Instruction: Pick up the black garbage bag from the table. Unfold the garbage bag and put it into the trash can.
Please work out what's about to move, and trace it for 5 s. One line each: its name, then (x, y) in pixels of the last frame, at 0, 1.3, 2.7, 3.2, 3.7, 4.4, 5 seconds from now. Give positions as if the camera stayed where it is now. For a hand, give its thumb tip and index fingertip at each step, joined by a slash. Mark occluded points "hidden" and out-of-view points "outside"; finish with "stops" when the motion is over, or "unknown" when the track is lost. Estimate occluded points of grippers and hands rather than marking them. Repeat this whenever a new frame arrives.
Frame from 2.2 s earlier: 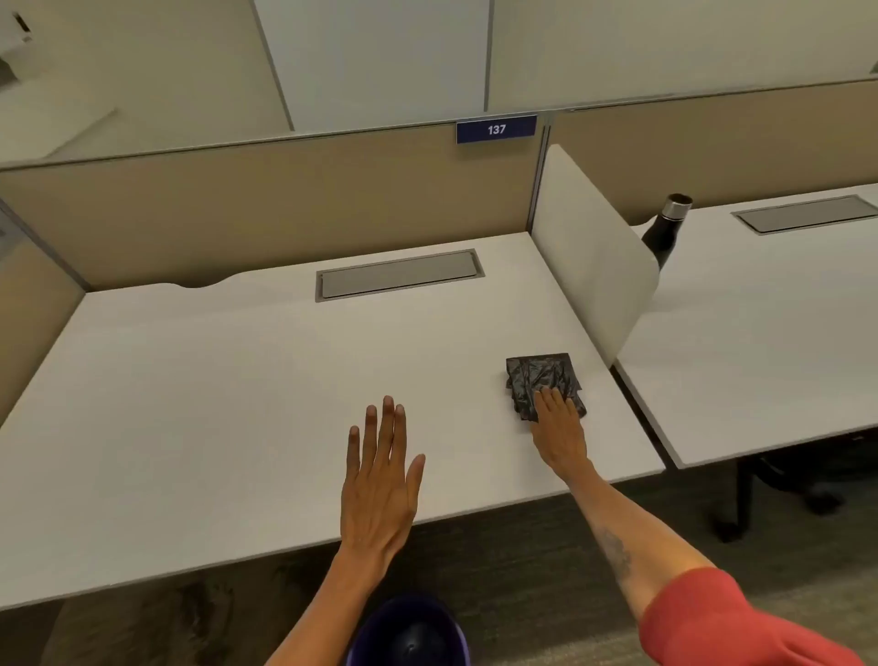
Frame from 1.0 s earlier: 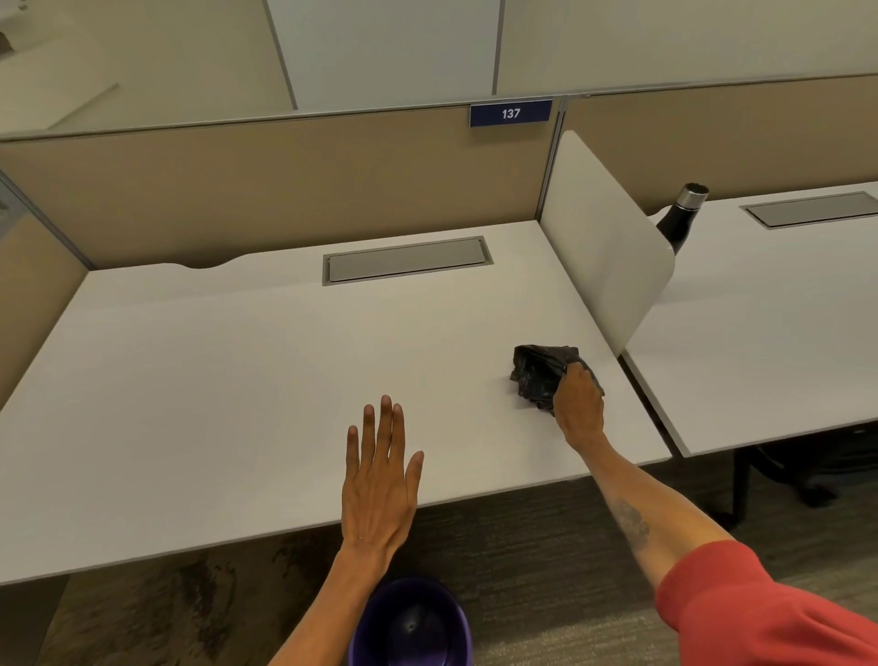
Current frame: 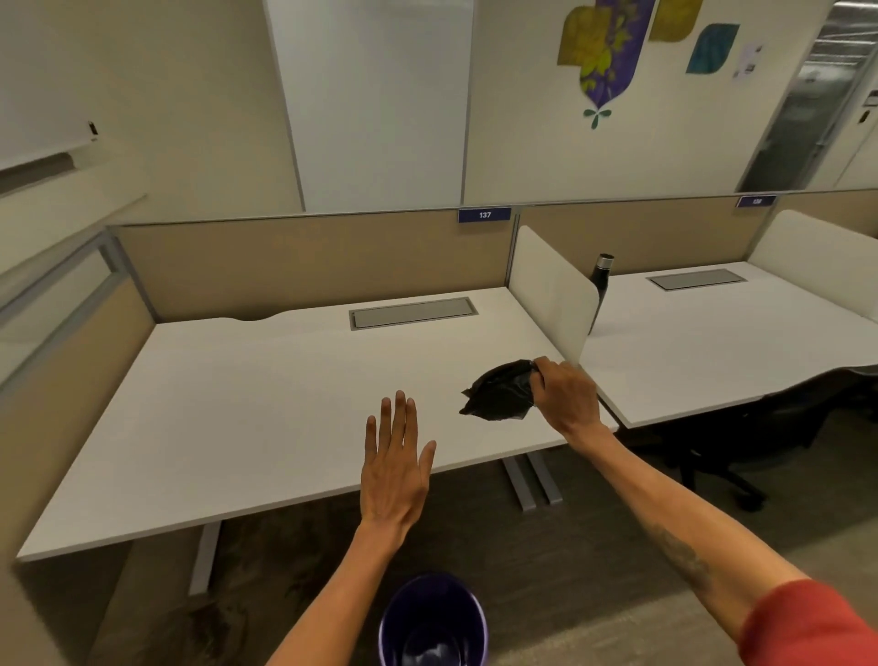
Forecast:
black garbage bag: (501, 391) (455, 532) (463, 583) (462, 622) (439, 650) (440, 619) (438, 616)
left hand: (431, 443)/(404, 401) (454, 506)/(448, 504) (454, 586)/(452, 577) (438, 618)/(439, 615) (428, 634)/(437, 629) (438, 650)/(429, 659) (429, 628)/(417, 602)
right hand: (540, 370)/(542, 372) (466, 523)/(470, 506) (491, 589)/(504, 563) (480, 638)/(506, 603) (449, 648)/(443, 636) (446, 606)/(444, 607) (458, 603)/(461, 592)

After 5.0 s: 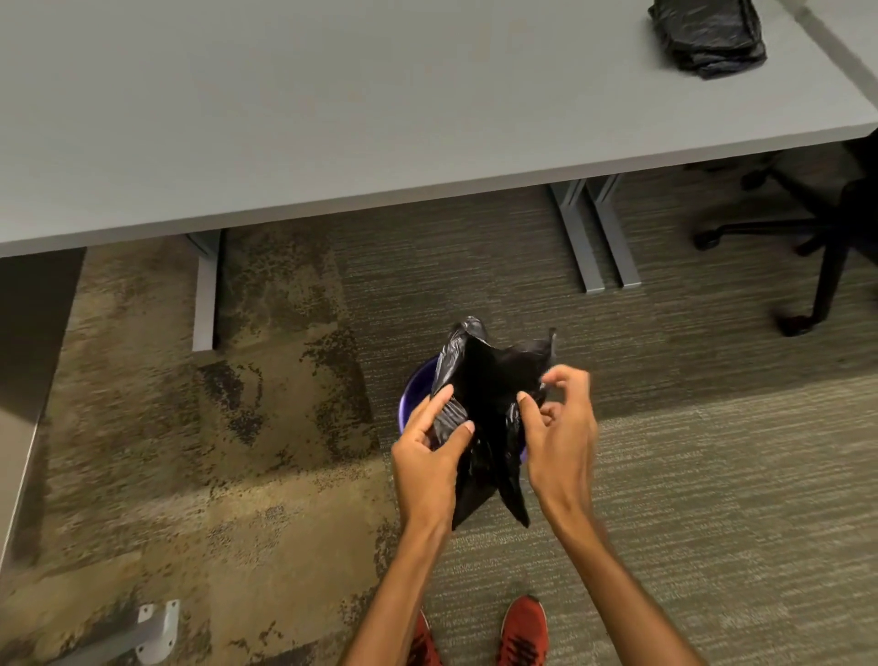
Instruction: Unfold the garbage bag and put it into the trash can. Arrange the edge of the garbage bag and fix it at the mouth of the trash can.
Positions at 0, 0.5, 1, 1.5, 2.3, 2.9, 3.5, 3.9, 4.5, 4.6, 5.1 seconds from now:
black garbage bag: (490, 412) (471, 417) (465, 412) (461, 407) (490, 350) (478, 403) (471, 422) (468, 414) (466, 436) (467, 438) (468, 431)
left hand: (471, 427)/(452, 388) (432, 434)/(414, 401) (437, 475)/(416, 408) (408, 430)/(378, 404) (417, 418)/(386, 369) (408, 445)/(364, 401) (409, 440)/(387, 417) (402, 465)/(390, 451) (404, 472)/(395, 467) (406, 472)/(397, 465) (409, 456)/(398, 442)
right hand: (525, 395)/(536, 381) (513, 411)/(533, 373) (528, 418)/(521, 400) (539, 443)/(522, 397) (576, 402)/(587, 360) (553, 438)/(579, 389) (536, 443)/(554, 412) (538, 463)/(537, 439) (532, 476)/(533, 462) (532, 477)/(532, 464) (531, 452)/(532, 439)

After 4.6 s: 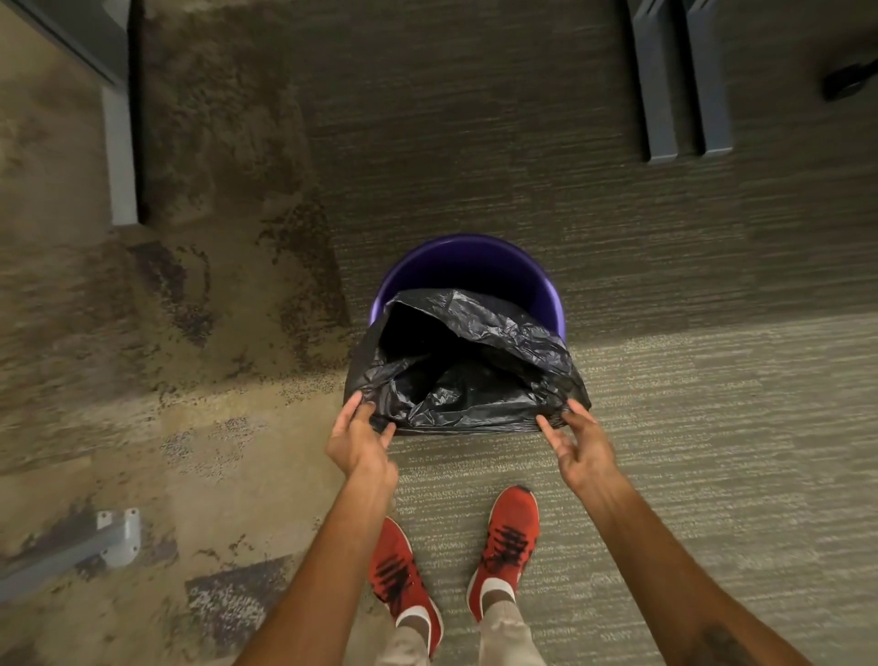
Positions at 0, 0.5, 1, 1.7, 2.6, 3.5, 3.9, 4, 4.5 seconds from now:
black garbage bag: (465, 365) (468, 355) (466, 351) (457, 349) (465, 350) (468, 341) stops
left hand: (376, 410)/(364, 398) (382, 386)/(368, 365) (382, 344)/(358, 310) (379, 298)/(355, 296) (372, 289)/(368, 289) (406, 263)/(409, 249) (413, 249)/(413, 242) (415, 246)/(415, 243) (416, 252)/(412, 254)
right hand: (552, 421)/(555, 404) (554, 388)/(557, 368) (546, 352)/(569, 326) (542, 347)/(537, 302) (555, 301)/(552, 288) (547, 269)/(542, 263) (539, 255)/(541, 257) (539, 253)/(540, 258) (530, 251)/(530, 263)

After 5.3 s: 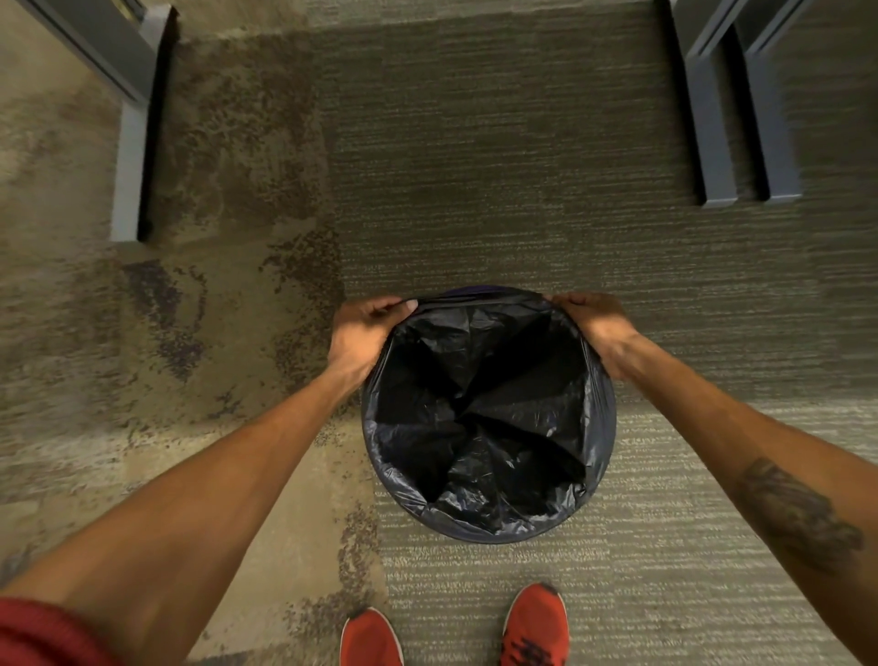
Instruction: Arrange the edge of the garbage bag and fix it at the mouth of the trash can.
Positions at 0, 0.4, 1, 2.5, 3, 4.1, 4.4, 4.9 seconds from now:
left hand: (415, 303)/(414, 302) (415, 312)/(421, 320) (368, 405)/(397, 410) (365, 415)/(386, 417) (375, 427)/(395, 422) (412, 496)/(421, 481) (416, 492)/(430, 481) (376, 350)/(396, 365)
right hand: (546, 299)/(538, 305) (539, 306)/(536, 321) (606, 370)/(580, 367) (595, 352)/(578, 354) (582, 367)/(567, 367) (576, 420)/(564, 412) (580, 420)/(560, 414) (569, 322)/(547, 335)

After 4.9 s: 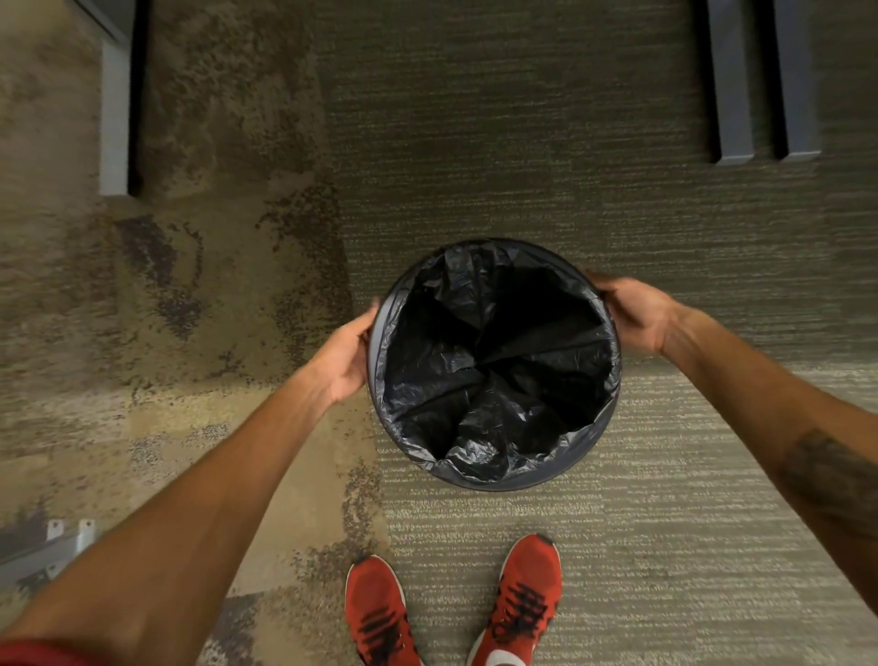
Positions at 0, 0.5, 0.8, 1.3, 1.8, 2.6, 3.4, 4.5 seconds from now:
black garbage bag: (494, 364) (495, 365) (495, 365) (496, 370) (490, 363) (488, 359) (173, 311) (128, 312)
purple trash can: (494, 364) (494, 364) (494, 364) (494, 364) (494, 364) (486, 363) (147, 315) (102, 318)
left hand: (378, 306)/(399, 323) (396, 332)/(404, 338) (348, 311)/(350, 315) (468, 467)/(456, 451) (482, 460)/(471, 441) (393, 436)/(370, 399) (79, 415)/(73, 386) (26, 395)/(15, 380)
right hand: (576, 279)/(553, 292) (562, 299)/(547, 311) (622, 269)/(614, 266) (551, 444)/(565, 432) (552, 345)/(548, 321) (552, 447)/(580, 403) (222, 365)/(247, 319) (177, 363)/(208, 324)

